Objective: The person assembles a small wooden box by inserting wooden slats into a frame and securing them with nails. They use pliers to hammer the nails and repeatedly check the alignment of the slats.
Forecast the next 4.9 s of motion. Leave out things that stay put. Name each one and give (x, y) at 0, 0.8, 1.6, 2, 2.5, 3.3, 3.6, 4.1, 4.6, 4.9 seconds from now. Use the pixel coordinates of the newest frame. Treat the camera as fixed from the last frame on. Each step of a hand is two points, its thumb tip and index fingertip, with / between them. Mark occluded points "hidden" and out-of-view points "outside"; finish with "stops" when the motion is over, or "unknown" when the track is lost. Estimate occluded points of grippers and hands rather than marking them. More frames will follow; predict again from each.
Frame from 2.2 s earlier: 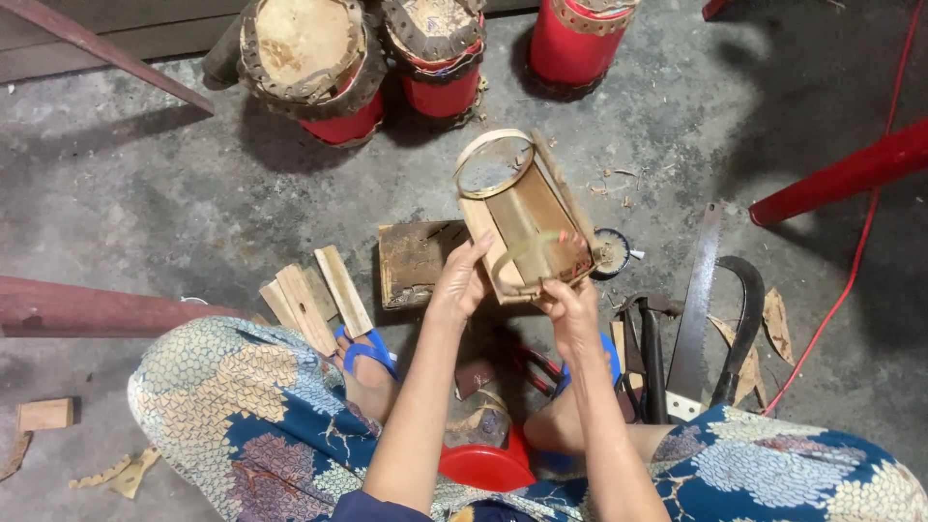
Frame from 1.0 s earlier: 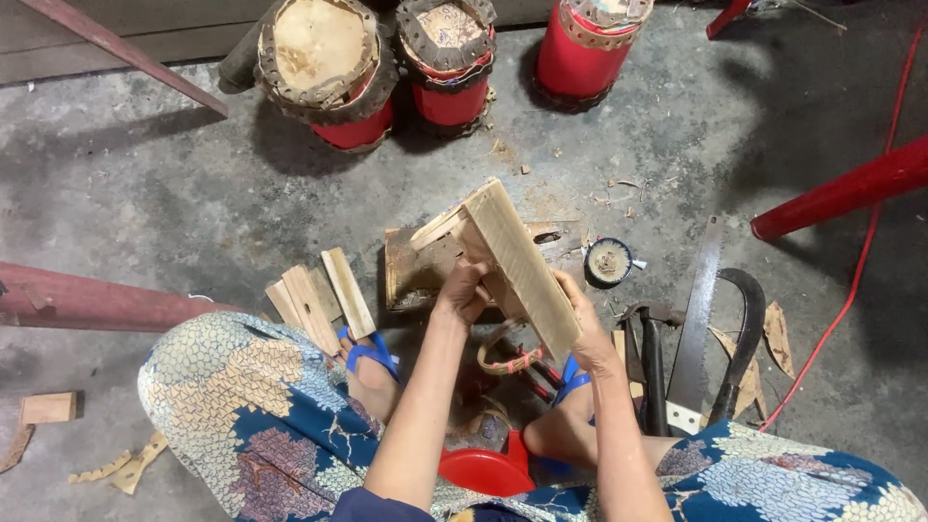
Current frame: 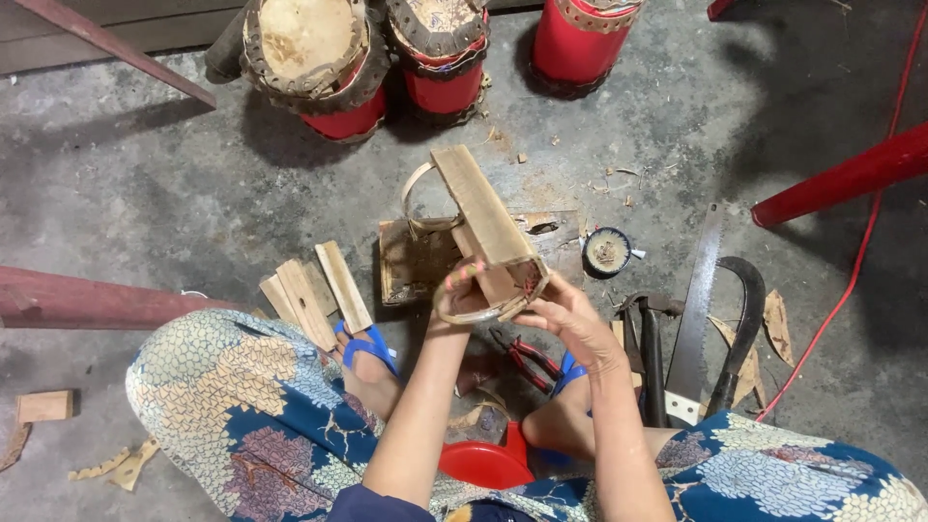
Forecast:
wooden slat frame with bamboo hoops: (476, 235) (548, 239) (555, 232) (557, 229) (557, 228) (542, 236) (535, 238) (526, 242) stops
pale wooden slat: (344, 286) (344, 286) (344, 286) (333, 280) (340, 250) (496, 253) stops
left hand: (455, 269)/(470, 266) (491, 245)/(485, 235) (460, 261)/(460, 254) (352, 298)/(330, 297) (358, 277)/(354, 270) (495, 280)/(488, 264) (492, 278)/(483, 257) (476, 291)/(484, 262) (496, 305)/(486, 285) (496, 307)/(488, 286)
right hand: (542, 305)/(529, 264) (545, 294)/(558, 278) (554, 287)/(573, 264) (546, 288)/(564, 271) (549, 287)/(565, 270) (543, 287)/(563, 265) (526, 299)/(560, 254) (528, 298)/(559, 255) (527, 302)/(556, 258) (525, 306)/(556, 259)

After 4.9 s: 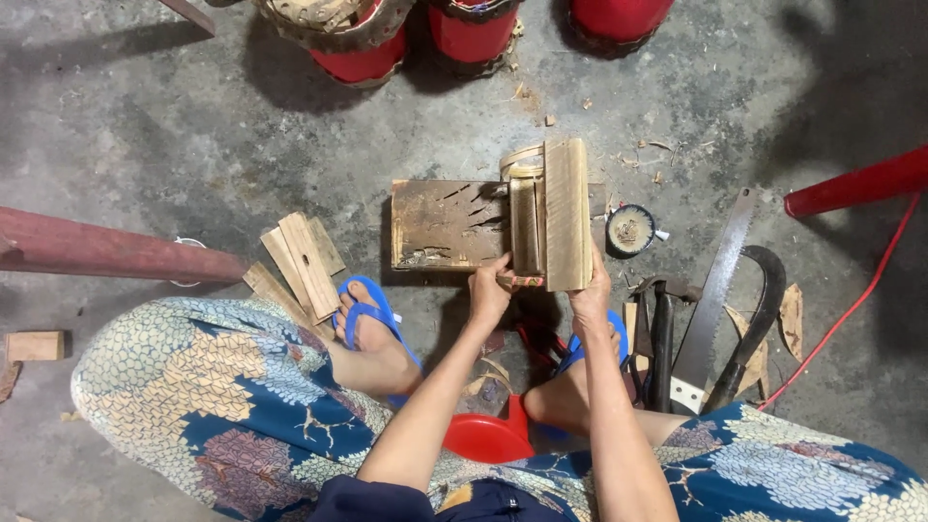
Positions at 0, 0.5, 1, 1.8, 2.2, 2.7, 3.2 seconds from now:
wooden slat frame with bamboo hoops: (555, 215) (555, 217) (556, 216) (611, 193) (482, 157) (356, 230) (321, 201)
left hand: (515, 277)/(509, 254) (515, 279)/(511, 253) (513, 279)/(511, 257) (521, 283)/(513, 230) (477, 235)/(448, 193) (359, 239)/(361, 246) (309, 205)/(321, 218)
right hand: (547, 279)/(586, 233) (547, 282)/(585, 235) (552, 277)/(585, 236) (585, 247)/(599, 238) (484, 226)/(501, 221) (379, 237)/(393, 245) (501, 183)/(494, 157)

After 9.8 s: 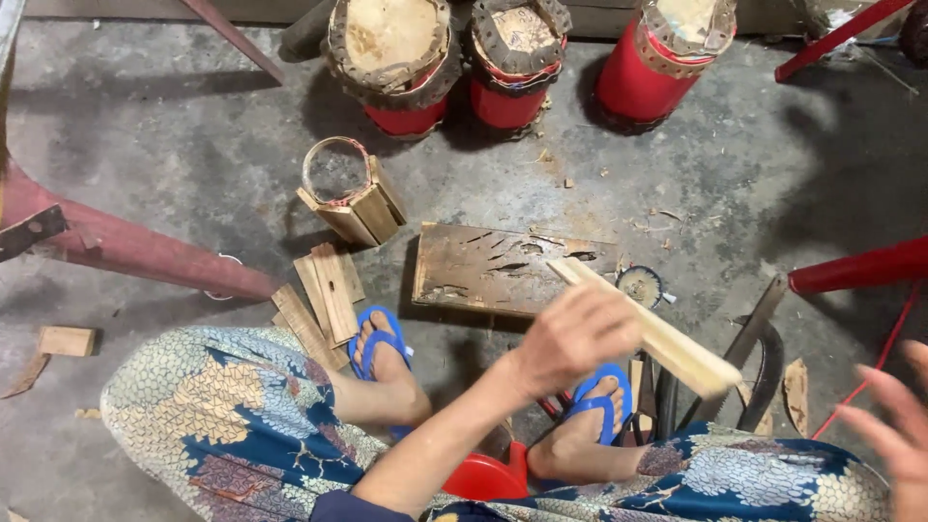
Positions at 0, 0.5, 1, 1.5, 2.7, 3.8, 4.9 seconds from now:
wooden slat frame with bamboo hoops: (352, 193) (352, 193) (354, 187) (374, 195) (540, 242) stops
pale wooden slat: (648, 329) (643, 316) (707, 300) (670, 316) (568, 261) (555, 260) (548, 261)
left hand: (643, 329)/(635, 329) (517, 256)/(480, 207) (342, 192)/(354, 189) (382, 219)/(376, 216) (527, 301)/(519, 236) (532, 293)/(518, 241) (524, 295)/(516, 239)
right hand: (856, 416)/(875, 365) (669, 355)/(668, 297) (723, 344)/(731, 297) (694, 346)/(689, 314) (580, 292)/(585, 281) (556, 310)/(562, 289) (546, 303)/(551, 289)

